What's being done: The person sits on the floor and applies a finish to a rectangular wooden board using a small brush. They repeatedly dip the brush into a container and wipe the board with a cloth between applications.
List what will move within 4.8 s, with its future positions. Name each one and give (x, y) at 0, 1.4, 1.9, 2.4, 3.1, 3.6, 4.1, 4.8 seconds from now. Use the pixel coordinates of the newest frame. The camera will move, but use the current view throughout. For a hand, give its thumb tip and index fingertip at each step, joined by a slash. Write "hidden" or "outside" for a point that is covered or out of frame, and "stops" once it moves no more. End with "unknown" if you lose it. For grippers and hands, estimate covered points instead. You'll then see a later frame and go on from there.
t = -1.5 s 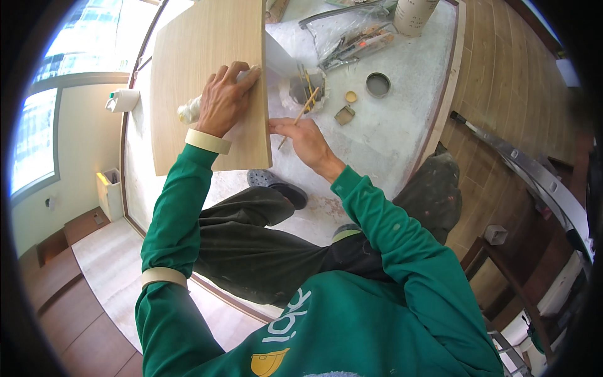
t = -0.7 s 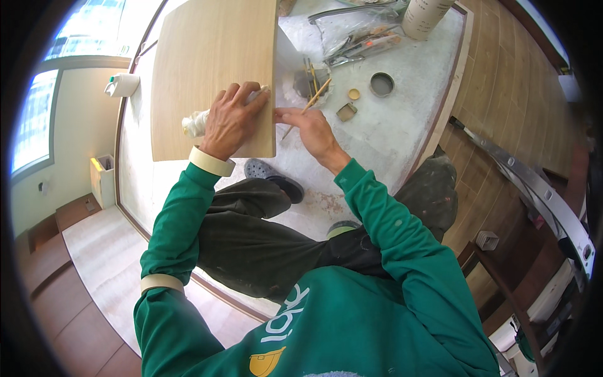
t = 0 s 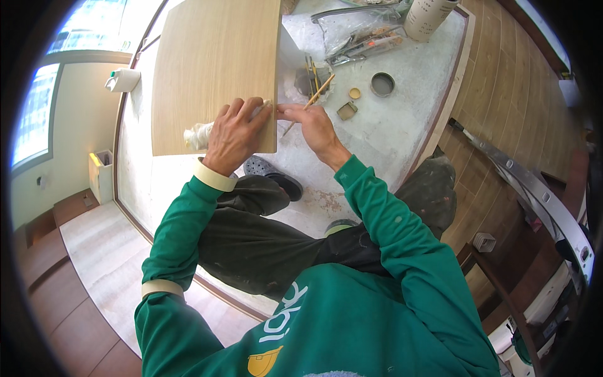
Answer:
thin wooden paintbrush: (309, 104) (305, 202) (276, 205) (240, 208) (183, 98) (169, 92) (153, 100) (123, 124)
stained white cloth: (199, 136) (318, 180) (281, 227) (360, 130) (291, 158) (292, 147) (296, 63) (326, 127)
rectangular wooden board: (218, 68) (218, 68) (218, 68) (218, 68) (218, 68) (218, 68) (218, 68) (196, 81)
left hand: (255, 127)/(269, 106) (322, 192)/(323, 178) (339, 210)/(353, 164) (232, 188)/(258, 152) (189, 93)/(187, 92) (176, 84)/(184, 111) (160, 86)/(175, 115) (127, 117)/(148, 128)
right hand: (288, 109)/(274, 109) (322, 209)/(322, 202) (340, 178)/(329, 182) (363, 108)/(356, 108) (279, 130)/(281, 132) (279, 122)/(282, 122) (282, 29)/(288, 30) (321, 75)/(306, 87)

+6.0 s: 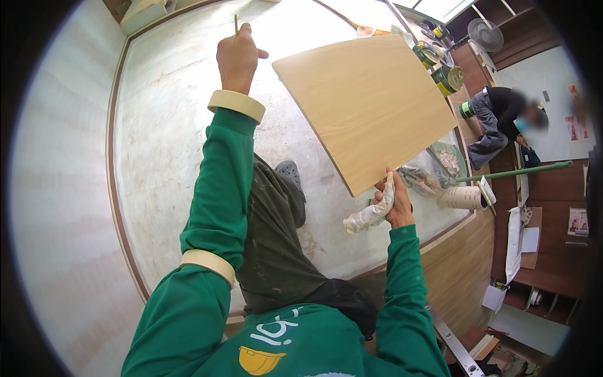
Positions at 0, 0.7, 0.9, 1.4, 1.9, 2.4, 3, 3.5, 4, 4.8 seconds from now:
thin wooden paintbrush: (236, 27) (248, 93) (244, 83) (247, 73) (243, 69) (387, 181) (417, 243) (456, 254) (443, 212) (410, 142)
stained white cloth: (373, 208) (405, 195) (412, 182) (411, 186) (411, 199) (381, 279) (395, 274) (397, 284) (392, 262) (402, 226)
left hand: (249, 25)/(251, 38) (251, 58)/(250, 70) (247, 51)/(248, 64) (251, 42)/(252, 55) (244, 42)/(245, 52) (376, 131)/(399, 129) (425, 260)/(421, 244) (420, 293)/(406, 257) (460, 343)/(439, 305) (486, 280)/(447, 271)
right hand: (392, 166)/(382, 171) (428, 162)/(416, 160) (436, 152)/(423, 147) (432, 157)/(422, 152) (437, 169)/(424, 162) (408, 255)/(396, 231) (430, 251)/(419, 236) (470, 261)/(460, 242) (460, 261)/(455, 252) (407, 141)/(397, 137)

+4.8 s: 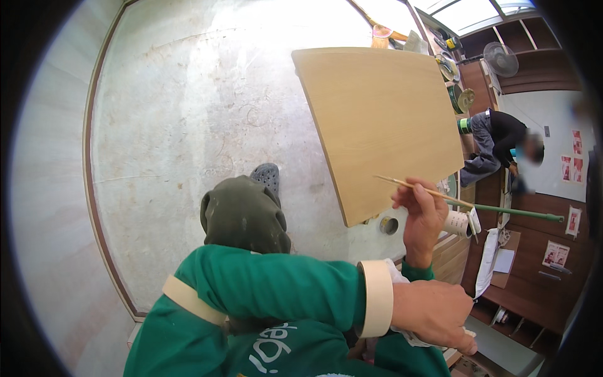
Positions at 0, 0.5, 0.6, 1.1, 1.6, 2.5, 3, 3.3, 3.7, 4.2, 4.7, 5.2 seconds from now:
thin wooden paintbrush: (424, 189) (367, 84) (368, 77) (360, 67) (351, 58) (349, 55) (350, 55) (347, 54) (363, 58) (346, 51) (345, 50) (393, 102)
stained white cloth: (400, 283) (414, 252) (414, 247) (416, 237) (417, 236) (417, 238) (418, 238) (417, 238) (415, 242) (415, 239) (415, 238) (407, 258)
left hand: (465, 350)/(433, 330) (512, 294)/(478, 288) (513, 286)/(477, 285) (518, 270)/(484, 273) (520, 269)/(484, 274) (522, 269)/(487, 274) (522, 269)/(488, 273) (522, 270)/(488, 275) (520, 276)/(484, 282) (522, 271)/(488, 276) (522, 271)/(489, 275) (501, 306)/(468, 304)
right hand: (422, 188)/(411, 179) (354, 78)/(343, 78) (354, 72)/(343, 70) (343, 64)/(332, 67) (336, 59)/(326, 64) (333, 57)/(323, 63) (333, 56)/(324, 63) (331, 57)/(322, 62) (347, 56)/(336, 62) (330, 53)/(322, 59) (329, 51)/(321, 57) (382, 99)/(369, 99)

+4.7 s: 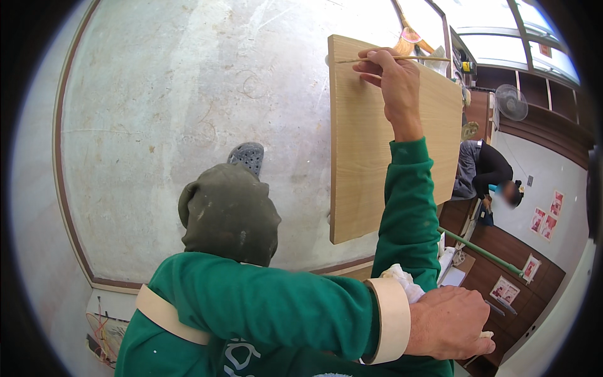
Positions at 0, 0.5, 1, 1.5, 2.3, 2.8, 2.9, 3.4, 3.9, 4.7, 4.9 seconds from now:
thin wooden paintbrush: (395, 58) (424, 136) (402, 165) (392, 147) (395, 145) (399, 147) (400, 150) (418, 178) (383, 275) (365, 266) (365, 264)
stained white cloth: (403, 282) (390, 295) (378, 303) (379, 291) (378, 291) (379, 292) (379, 292) (377, 295) (339, 330) (325, 320) (326, 320)
left hand: (485, 340)/(456, 331) (459, 358)/(432, 346) (443, 365)/(415, 354) (449, 351)/(419, 341) (448, 352)/(419, 341) (448, 352)/(420, 342) (448, 353)/(420, 342) (444, 358)/(415, 349) outside/(358, 369) (375, 374)/(338, 356) (377, 374)/(340, 355)
right hand: (376, 52)/(363, 54) (414, 129)/(400, 123) (384, 154)/(374, 150) (370, 137)/(360, 136) (375, 137)/(365, 135) (378, 138)/(367, 135) (378, 140)/(368, 137) (408, 170)/(398, 165) (379, 269)/(373, 255) (355, 254)/(349, 245) (355, 253)/(349, 243)

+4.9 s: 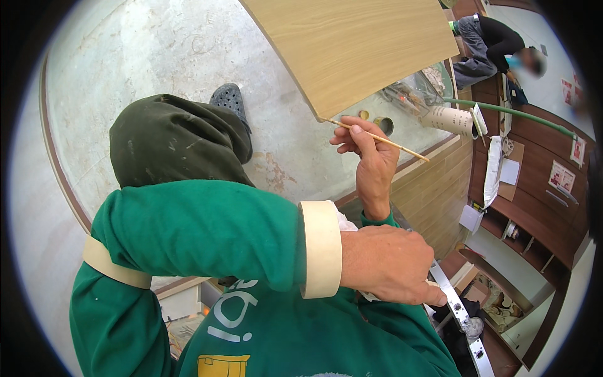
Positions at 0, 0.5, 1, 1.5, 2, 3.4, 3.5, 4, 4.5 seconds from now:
thin wooden paintbrush: (378, 138) (388, 145) (420, 225) (415, 242) (414, 228) (375, 143) (378, 141) (360, 137) (355, 136)
stained white cloth: (348, 225) (336, 214) (367, 223) (352, 229) (371, 214) outside outside outside outside
left hand: (442, 296)/(384, 277) (445, 291)/(378, 273) (426, 209)/(395, 216) (388, 219)/(380, 211) (407, 215)/(391, 208) (363, 14)/outside (358, 14)/outside (352, 14)/outside (342, 15)/outside
right hand: (355, 126)/(345, 119) (371, 134)/(362, 124) (416, 214)/(414, 202) (417, 232)/(415, 219) (414, 215)/(413, 204) (372, 136)/(368, 132) (375, 134)/(370, 130) (356, 130)/(352, 126) (351, 129)/(349, 126)

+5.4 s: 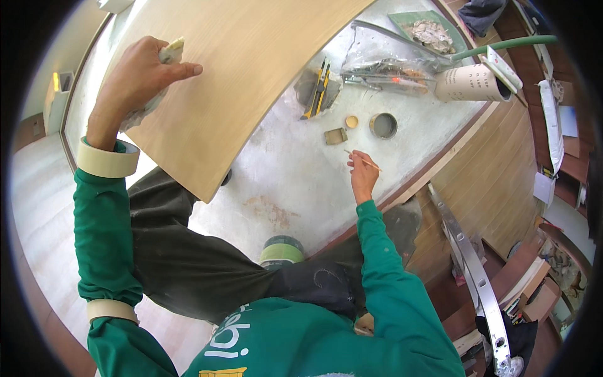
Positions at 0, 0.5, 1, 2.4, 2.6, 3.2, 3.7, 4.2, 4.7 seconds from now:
thin wooden paintbrush: (364, 161) (417, 84) (399, 55) (404, 50) (407, 48) (406, 47) (408, 44) (412, 47) (389, 60)
stained white cloth: (153, 92) (166, 91) (171, 97) stops
left hand: (195, 69)/(164, 71) (207, 81)/(180, 78) (210, 89)/(185, 82) stops
right hand: (356, 154)/(353, 150) (410, 77)/(387, 66) (384, 49)/(364, 40) (387, 40)/(371, 33) (392, 38)/(375, 30) (386, 38)/(370, 30) (392, 33)/(375, 26) (397, 37)/(380, 28) (371, 53)/(354, 47)

